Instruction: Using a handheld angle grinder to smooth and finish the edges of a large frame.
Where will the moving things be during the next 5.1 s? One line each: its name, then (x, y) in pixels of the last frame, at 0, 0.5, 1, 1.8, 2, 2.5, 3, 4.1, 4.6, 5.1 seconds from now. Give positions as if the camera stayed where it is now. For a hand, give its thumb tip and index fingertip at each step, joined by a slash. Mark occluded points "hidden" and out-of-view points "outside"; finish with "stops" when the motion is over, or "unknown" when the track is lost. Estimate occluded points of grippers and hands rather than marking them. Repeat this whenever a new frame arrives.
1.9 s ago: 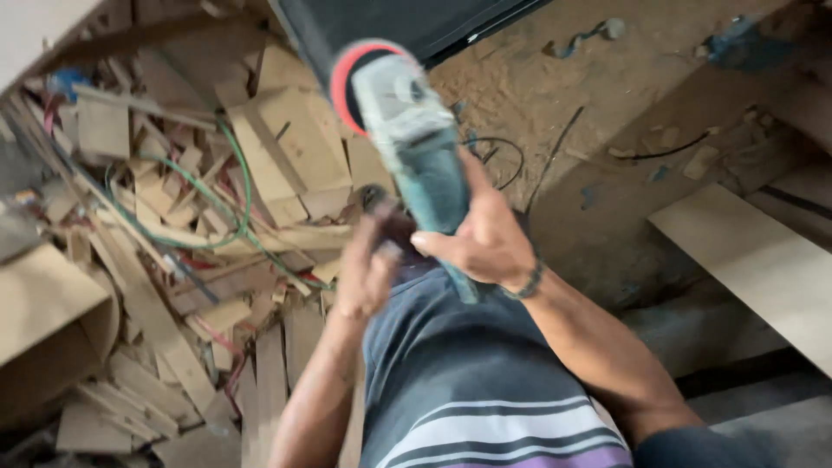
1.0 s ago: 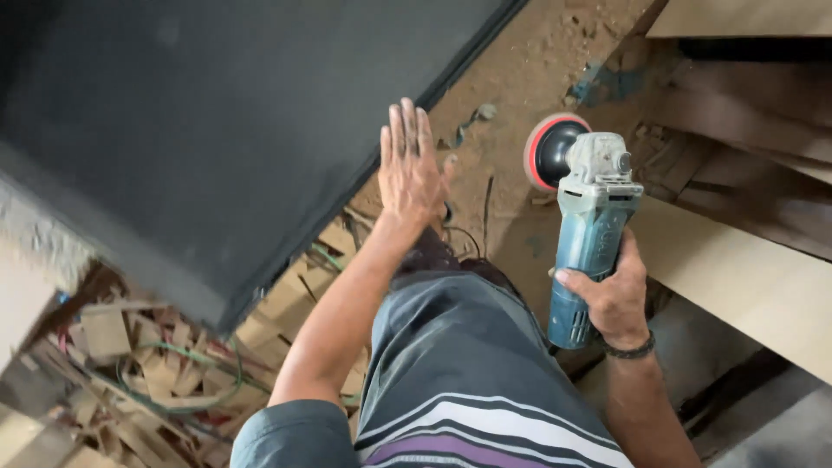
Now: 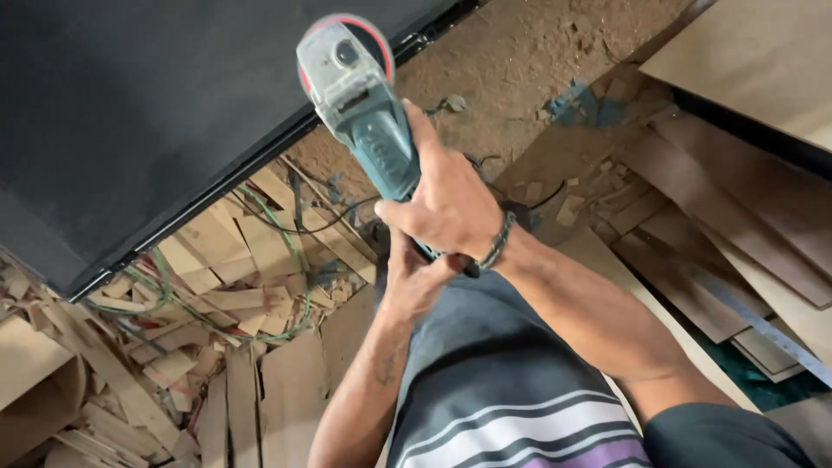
teal angle grinder with red sanding pad: (373, 130) (385, 115) (373, 124) (299, 174) (275, 189) (224, 234) (364, 139) (245, 218) (214, 243) (318, 175)
left hand: (477, 256)/(423, 179) (472, 229)/(431, 162) (461, 232)/(421, 173) (384, 269)/(347, 208) (356, 281)/(323, 222) (318, 314)/(285, 266) (432, 254)/(400, 199) (326, 302)/(290, 245) (303, 330)/(269, 268) (387, 280)/(362, 235)
right hand: (377, 210)/(400, 105) (393, 187)/(417, 87) (383, 192)/(399, 94) (305, 235)/(320, 148) (282, 250)/(299, 163) (237, 291)/(247, 205) (358, 204)/(378, 121) (254, 274)/(265, 193) (223, 307)/(221, 230) (315, 238)/(329, 165)

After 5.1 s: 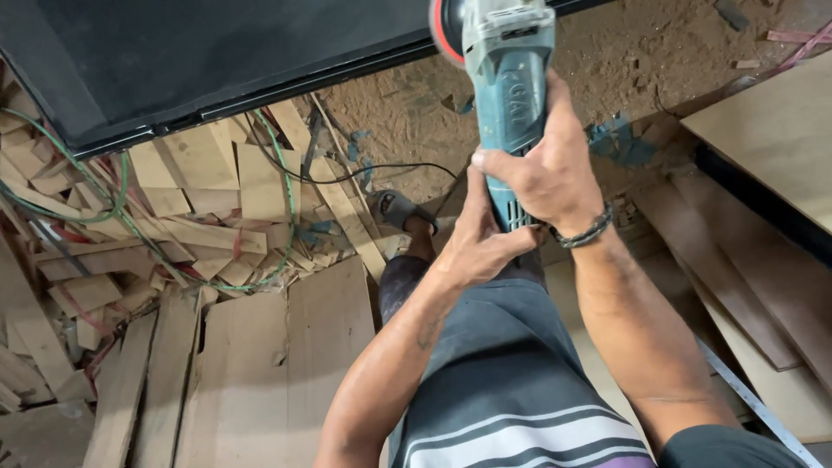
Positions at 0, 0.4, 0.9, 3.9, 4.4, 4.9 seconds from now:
teal angle grinder with red sanding pad: (508, 85) (402, 109) (327, 151) outside outside outside
left hand: (539, 226)/(514, 172) (465, 242)/(428, 169) (422, 302)/(385, 228) (379, 82)/(318, 58) (595, 44)/outside (633, 39)/outside
right hand: (477, 156)/(520, 78) (388, 184)/(411, 103) (317, 243)/(344, 133) outside outside outside

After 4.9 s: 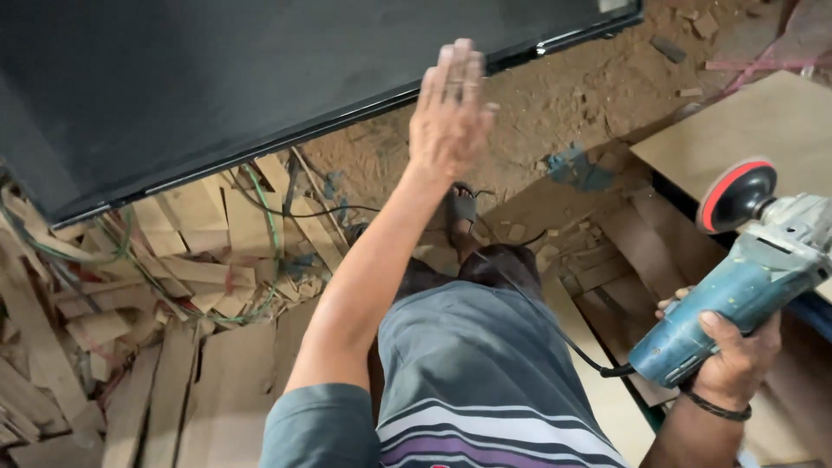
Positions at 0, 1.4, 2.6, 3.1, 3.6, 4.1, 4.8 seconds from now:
teal angle grinder with red sanding pad: (750, 276) (744, 281) (682, 229) (577, 241) (553, 244) (572, 244) (365, 180)
left hand: (501, 112)/(481, 57) (573, 97)/(558, 24) (321, 162)/(275, 136) (298, 166)/(241, 144) (293, 156)/(237, 143) (294, 154)/(241, 143) (407, 297)/(371, 215)
right hand: (704, 319)/(745, 268) (698, 323)/(731, 276) (656, 273)/(678, 222) (553, 286)/(578, 224) (535, 296)/(561, 239) (553, 295)/(578, 228) (356, 234)/(375, 173)

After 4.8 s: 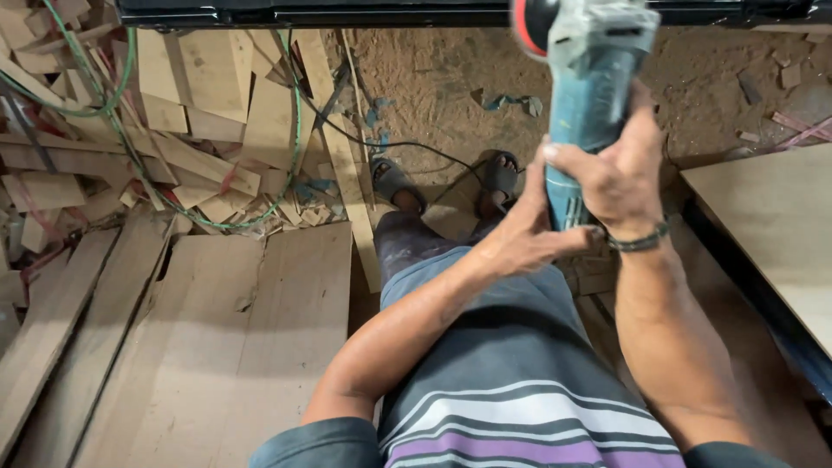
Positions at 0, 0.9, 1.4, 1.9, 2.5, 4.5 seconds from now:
teal angle grinder with red sanding pad: (591, 85) (511, 67) (404, 73) (274, 77) (574, 142) (759, 200)
left hand: (594, 232)/(552, 133) (537, 206)/(511, 143) (438, 206)/(424, 154) (330, 205)/(317, 157) (384, 63)/outside (482, 46)/(492, 4)
right hand: (547, 146)/(598, 82) (480, 132)/(522, 60) (380, 138)/(421, 64) (259, 148)/(293, 66) (516, 206)/(580, 142) (700, 249)/(755, 194)

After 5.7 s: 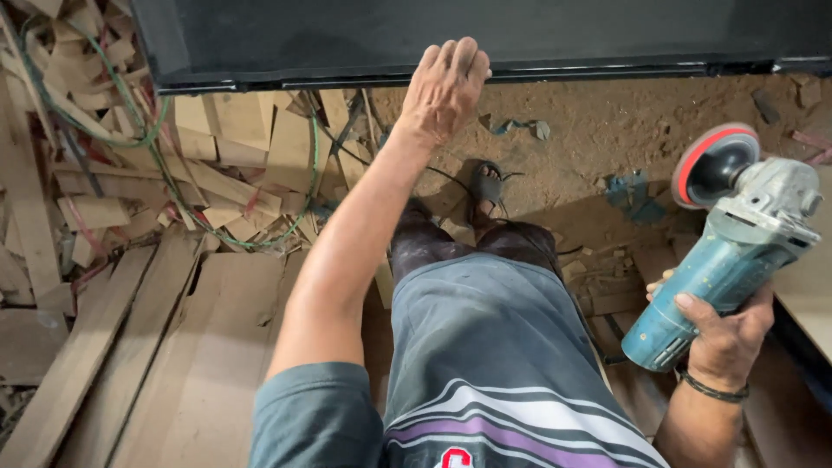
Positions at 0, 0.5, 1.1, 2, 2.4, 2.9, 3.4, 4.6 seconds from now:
teal angle grinder with red sanding pad: (731, 250) (728, 246) (714, 242) (580, 195) (391, 137) (389, 127) (385, 127) (314, 133)
left hand: (474, 64)/(473, 71) (461, 79)/(475, 68) (379, 76)/(379, 80) (468, 237)/(460, 189) (426, 263)/(407, 192) (419, 250)/(401, 185) (418, 247)/(402, 184) (366, 247)/(342, 184)
right hand: (676, 297)/(724, 249) (676, 294)/(728, 235) (666, 291)/(721, 232) (532, 257)/(586, 193) (364, 199)/(412, 128) (367, 188)/(417, 116) (365, 188)/(418, 115) (304, 195)/(345, 122)

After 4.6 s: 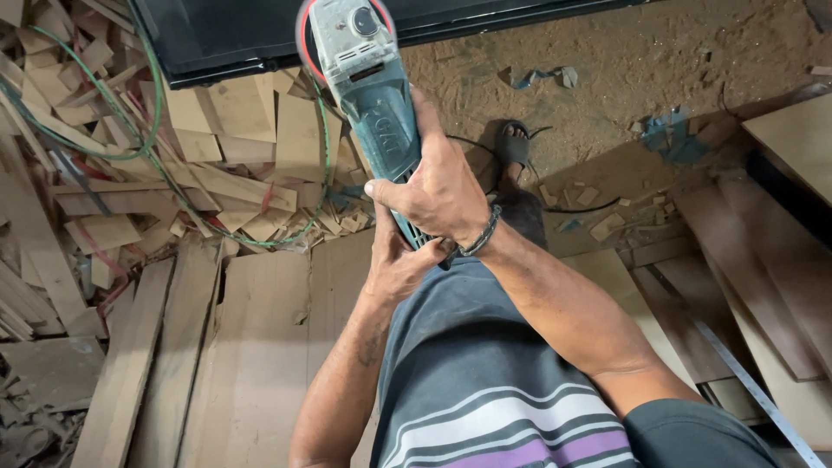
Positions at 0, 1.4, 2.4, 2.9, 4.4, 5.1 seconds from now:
teal angle grinder with red sanding pad: (373, 107) outside outside (764, 56) (662, 58) (362, 115)
left hand: (450, 235)/(405, 165) (531, 87)/(509, 9) (549, 75)/outside (772, 240)/(721, 134) (688, 226)/(650, 138) (452, 244)/(425, 188)
right hand: (373, 184)/(406, 88) (766, 233)/outside (817, 204)/outside (709, 137)/(775, 54) (618, 139)/(676, 49) (348, 194)/(378, 97)

